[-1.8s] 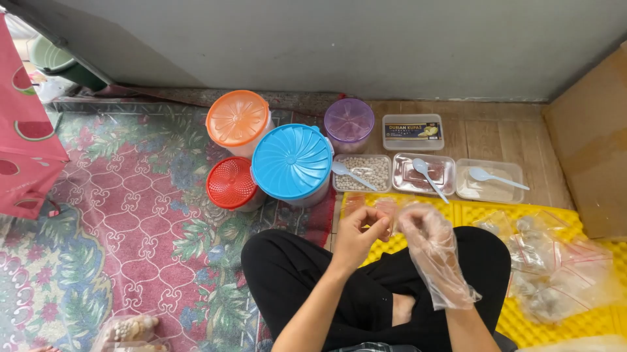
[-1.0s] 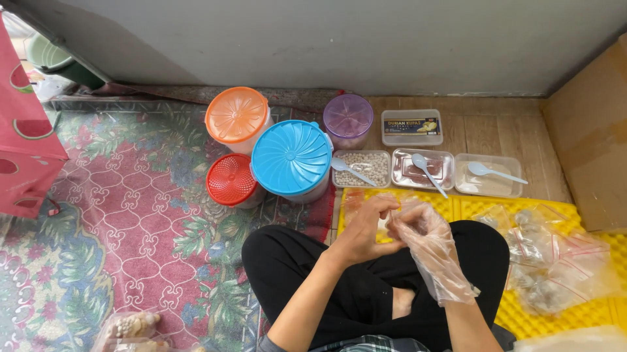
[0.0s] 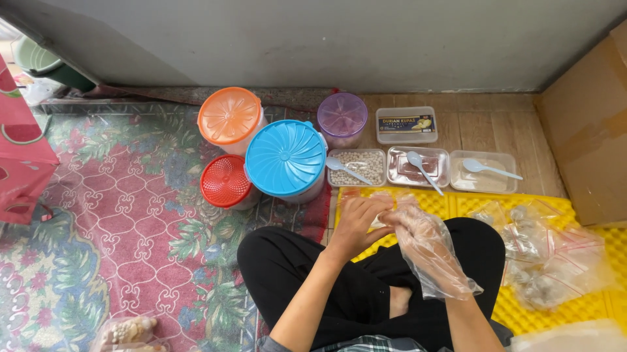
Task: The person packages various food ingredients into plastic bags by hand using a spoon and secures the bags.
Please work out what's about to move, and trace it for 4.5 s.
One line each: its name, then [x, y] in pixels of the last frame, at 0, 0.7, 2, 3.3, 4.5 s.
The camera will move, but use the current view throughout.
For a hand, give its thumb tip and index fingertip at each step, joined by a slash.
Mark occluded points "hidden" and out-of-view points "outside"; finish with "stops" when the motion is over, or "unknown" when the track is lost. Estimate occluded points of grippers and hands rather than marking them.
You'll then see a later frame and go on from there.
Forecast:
small zip bag for chili flakes: [380, 215] [346, 209] [391, 208] [374, 210] [434, 255]
pale blue plastic spoon: [422, 169] [422, 169] [412, 170] [407, 120] [426, 175]
clear rectangular container lid: [417, 166] [418, 163] [418, 169] [403, 119] [405, 118]
left hand: [398, 230]/[393, 207] [359, 211]/[353, 200] [405, 217]/[398, 200] [382, 215]/[376, 203] [449, 265]/[450, 256]
right hand: [391, 225]/[379, 215] [427, 181]/[422, 181] [421, 186]/[423, 185] [418, 174]/[411, 133] [434, 189]/[441, 184]

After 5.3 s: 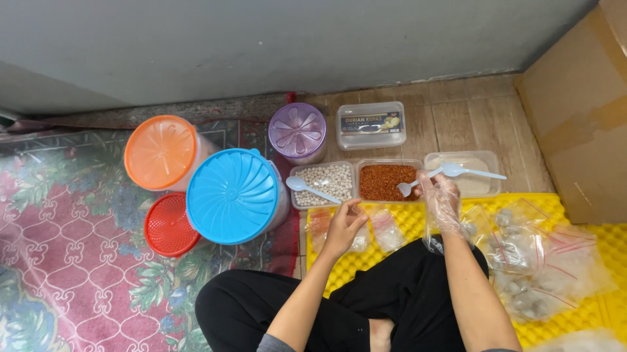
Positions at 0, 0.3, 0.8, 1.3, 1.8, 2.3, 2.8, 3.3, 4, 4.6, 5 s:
small zip bag for chili flakes: [355, 214] [366, 195] [386, 185] [382, 179] [373, 185] [385, 184] [370, 182] [377, 183] [374, 180] [376, 183] [383, 182]
pale blue plastic spoon: [418, 182] [428, 177] [427, 175] [427, 168] [425, 173] [414, 174] [414, 176] [431, 174] [423, 166] [429, 174] [407, 172]
left hand: [369, 218]/[360, 200] [380, 204]/[371, 184] [398, 196]/[391, 176] [394, 186]/[382, 165] [384, 194]/[375, 172] [397, 192]/[390, 170] [381, 186]/[372, 166] [388, 192]/[381, 172] [386, 186]/[377, 167] [387, 191]/[378, 171] [394, 190]/[385, 168]
right hand: [420, 177]/[419, 177] [436, 171]/[431, 175] [439, 172]/[435, 176] [436, 165]/[432, 166] [434, 167]/[430, 173] [420, 167]/[416, 169] [417, 171]/[416, 174] [441, 167]/[438, 173] [432, 163]/[428, 164] [440, 168]/[436, 174] [408, 165]/[406, 166]

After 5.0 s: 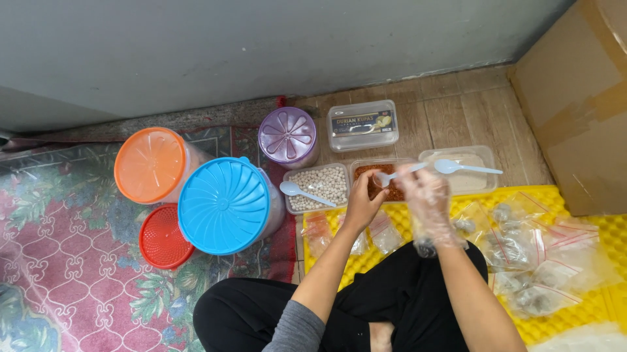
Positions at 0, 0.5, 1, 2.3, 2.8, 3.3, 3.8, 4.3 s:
small zip bag for chili flakes: [376, 184] [362, 185] [368, 185] [368, 188] [374, 187] [362, 186] stops
pale blue plastic spoon: [399, 174] [403, 179] [430, 173] [424, 176] [399, 178] [409, 178] stops
left hand: [388, 192]/[378, 170] [373, 190]/[363, 170] [379, 193]/[369, 172] [378, 196]/[370, 175] [385, 195]/[375, 173] [373, 191]/[363, 172] stops
right hand: [399, 167]/[397, 168] [407, 175]/[404, 176] [438, 166]/[435, 171] [433, 170]/[429, 173] [402, 173]/[397, 179] [414, 171]/[413, 174] stops

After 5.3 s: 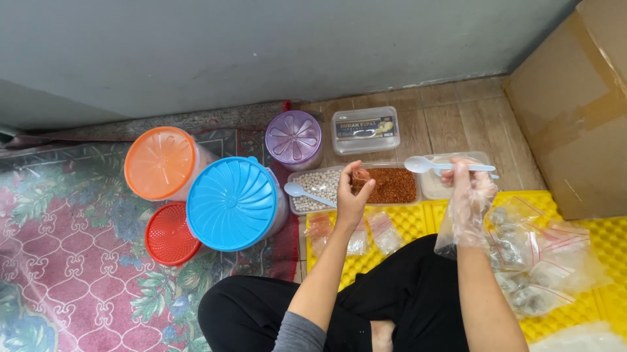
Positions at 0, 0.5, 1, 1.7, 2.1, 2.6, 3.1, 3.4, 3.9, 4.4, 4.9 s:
small zip bag for chili flakes: [360, 178] [318, 223] [317, 233] [316, 235] [317, 235] [331, 235] [340, 278] [336, 291] [341, 305] [342, 302] [338, 300]
pale blue plastic spoon: [441, 166] [392, 168] [382, 174] stops
clear rectangular container lid: [365, 128] [365, 128] [365, 128] [379, 141] [390, 180] [386, 187] stops
left hand: [374, 182]/[360, 162] [331, 227]/[316, 207] [320, 236]/[312, 218] [319, 236]/[313, 219] [321, 242]/[314, 224] [340, 253]/[321, 231] [343, 315]/[336, 294] [340, 344]/[333, 310] [327, 321]/[325, 312] [317, 330]/[322, 327] [321, 330]/[322, 333]
right hand: [457, 162]/[452, 159] [407, 162]/[403, 169] [391, 133]/[403, 137] [405, 157]/[412, 148] [422, 196]/[428, 190] [342, 259]/[350, 238] [344, 304]/[344, 303] [328, 332]/[329, 335] [328, 331]/[326, 325] [336, 338]/[339, 334] [330, 335]/[329, 337]

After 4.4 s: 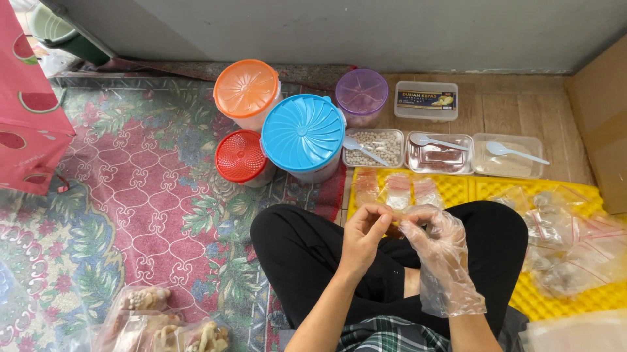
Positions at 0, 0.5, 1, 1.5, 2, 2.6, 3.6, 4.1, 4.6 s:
small zip bag for chili flakes: [394, 224] [390, 222] [332, 177] [296, 134] stops
small clear zip bag: hidden hidden hidden hidden [396, 188] [402, 191] [400, 194] [406, 222] [414, 233]
left hand: [388, 215]/[389, 217] [390, 216]/[390, 220] [323, 161]/[326, 170] [300, 140]/[293, 132] [382, 206]/[383, 200] [383, 208]/[384, 204] [391, 209]/[391, 204] [400, 223]/[401, 217] [411, 239]/[413, 234]
right hand: [404, 223]/[405, 224] [396, 224]/[396, 224] [406, 217]/[410, 194] [427, 195]/[429, 185] [395, 201]/[410, 186] [409, 195]/[413, 197] [404, 192]/[405, 193] [411, 224]/[411, 225] [411, 240]/[414, 237]

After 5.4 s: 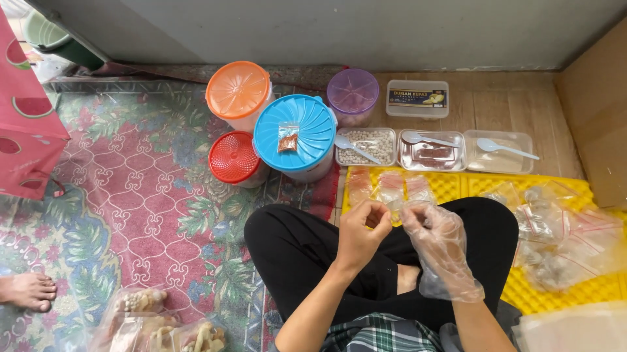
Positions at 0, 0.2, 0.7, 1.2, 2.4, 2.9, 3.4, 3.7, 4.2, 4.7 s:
small clear zip bag: [396, 212] [396, 207] [419, 188] [431, 186] [433, 176] [430, 175] [404, 179] stops
left hand: [391, 215]/[388, 215] [395, 216]/[391, 216] [426, 209]/[430, 175] [440, 200]/[446, 170] [444, 185]/[451, 163] [448, 186]/[454, 160] [420, 182]/[418, 165] [416, 184]/[412, 167] stops
right hand: [398, 210]/[402, 215] [404, 211]/[406, 219] [423, 194]/[421, 187] [430, 178]/[433, 178] [453, 169]/[444, 173] [447, 173]/[441, 173] [495, 176]/[495, 172] [504, 167]/[504, 172] [504, 170]/[504, 172] [496, 182]/[497, 172]

